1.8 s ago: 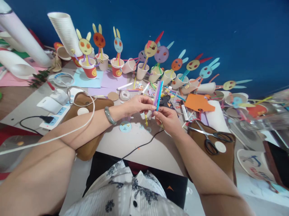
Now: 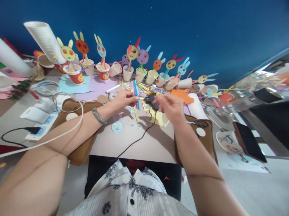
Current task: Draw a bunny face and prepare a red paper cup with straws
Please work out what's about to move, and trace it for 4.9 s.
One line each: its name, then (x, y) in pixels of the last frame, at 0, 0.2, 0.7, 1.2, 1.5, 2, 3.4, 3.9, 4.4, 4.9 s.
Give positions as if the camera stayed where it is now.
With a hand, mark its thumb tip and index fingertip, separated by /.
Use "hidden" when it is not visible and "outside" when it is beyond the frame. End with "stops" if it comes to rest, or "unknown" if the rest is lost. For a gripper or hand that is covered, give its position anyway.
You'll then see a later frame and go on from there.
bunch of colored straws: (136, 94) (135, 94) (136, 98) (137, 100) (136, 98) (132, 87) (139, 97) (139, 97) (139, 97) (135, 93)
large black-handled scissors: (194, 123) (194, 123) (191, 126) (189, 123) (194, 115) (152, 123) (143, 123) (143, 123) (144, 125) (154, 118)
left hand: (143, 98)/(135, 102) (143, 97)/(136, 100) (145, 100)/(137, 102) (145, 103)/(135, 104) (145, 101)/(135, 103) (141, 90)/(133, 94) (146, 103)/(137, 104) (145, 103)/(136, 104) (145, 102)/(137, 103) (144, 95)/(136, 99)
right hand: (157, 96)/(155, 100) (185, 92)/(184, 94) (193, 128)/(196, 124) (192, 127)/(196, 127) (196, 122)/(199, 121) (154, 132)/(156, 126) (144, 132)/(151, 129) (144, 131)/(151, 129) (144, 132)/(153, 130) (154, 129)/(159, 125)

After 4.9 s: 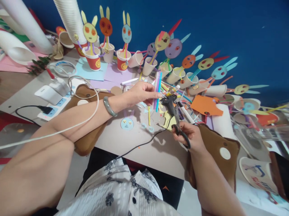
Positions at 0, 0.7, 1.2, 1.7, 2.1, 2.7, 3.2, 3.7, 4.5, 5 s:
bunch of colored straws: (158, 91) (158, 93) (157, 91) (156, 93) (155, 87) (158, 97) (160, 103) stops
large black-handled scissors: (178, 127) (170, 131) (174, 136) (211, 139) (232, 141) (234, 143) stops
left hand: (168, 96)/(156, 99) (169, 99)/(156, 101) (166, 97)/(154, 98) (160, 98)/(152, 100) (157, 92)/(152, 95) (160, 103)/(150, 104) (162, 109)/(155, 110) (161, 109)/(156, 109) (161, 107)/(157, 106) (159, 108)/(156, 104)
right hand: (170, 138)/(175, 133) (168, 143)/(177, 139) (169, 142)/(177, 139) unknown

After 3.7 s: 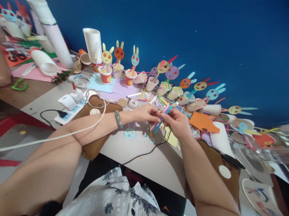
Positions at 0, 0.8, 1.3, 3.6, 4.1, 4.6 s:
bunch of colored straws: (162, 119) (163, 118) (161, 118) hidden hidden (148, 123)
red paper cup: hidden hidden hidden hidden outside (171, 88)
right hand: (160, 112)/(164, 115) (161, 111)/(163, 116) (159, 111)/(163, 108) unknown

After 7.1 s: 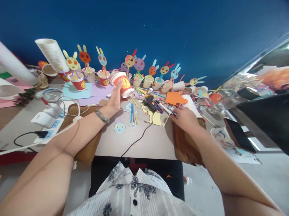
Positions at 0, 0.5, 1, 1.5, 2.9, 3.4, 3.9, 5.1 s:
red paper cup: (123, 85) (131, 91) (133, 93) (134, 96) (137, 99) (137, 99) (137, 99) (136, 96)
small purple-handled snips: hidden (159, 106) (156, 101) (146, 111) (143, 110) stops
left hand: (120, 78)/(127, 84) (129, 82)/(135, 89) (132, 85)/(136, 91) (132, 87)/(137, 93) (136, 91)/(139, 96) (135, 91)/(140, 97) (135, 91)/(140, 97) (140, 90)/(139, 94)
right hand: (170, 114)/(173, 114) (159, 110)/(161, 105) (158, 106)/(155, 98) (149, 112)/(143, 111) (144, 112)/(145, 118) stops

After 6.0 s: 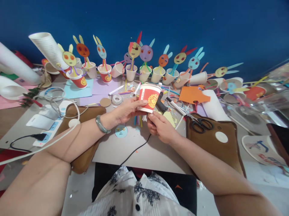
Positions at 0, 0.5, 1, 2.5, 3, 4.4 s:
red paper cup: (148, 98) (148, 99) (143, 98) (139, 93) stops
left hand: (150, 101)/(149, 102) (149, 106)/(151, 101) (149, 103)/(147, 100) (143, 89)/(144, 94) (143, 92)/(144, 96) (147, 96)/(145, 96)
right hand: (147, 112)/(151, 119) (149, 114)/(149, 118) (152, 112)/(154, 118) (152, 116)/(156, 117) stops

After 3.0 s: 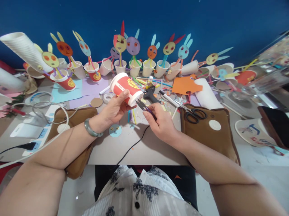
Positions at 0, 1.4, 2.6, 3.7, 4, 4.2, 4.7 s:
left hand: (129, 88)/(133, 92) (132, 91)/(134, 92) (132, 90)/(134, 92) (131, 89)/(134, 92) (133, 90)/(134, 92) (133, 91)/(134, 93) (135, 93)/(134, 93)

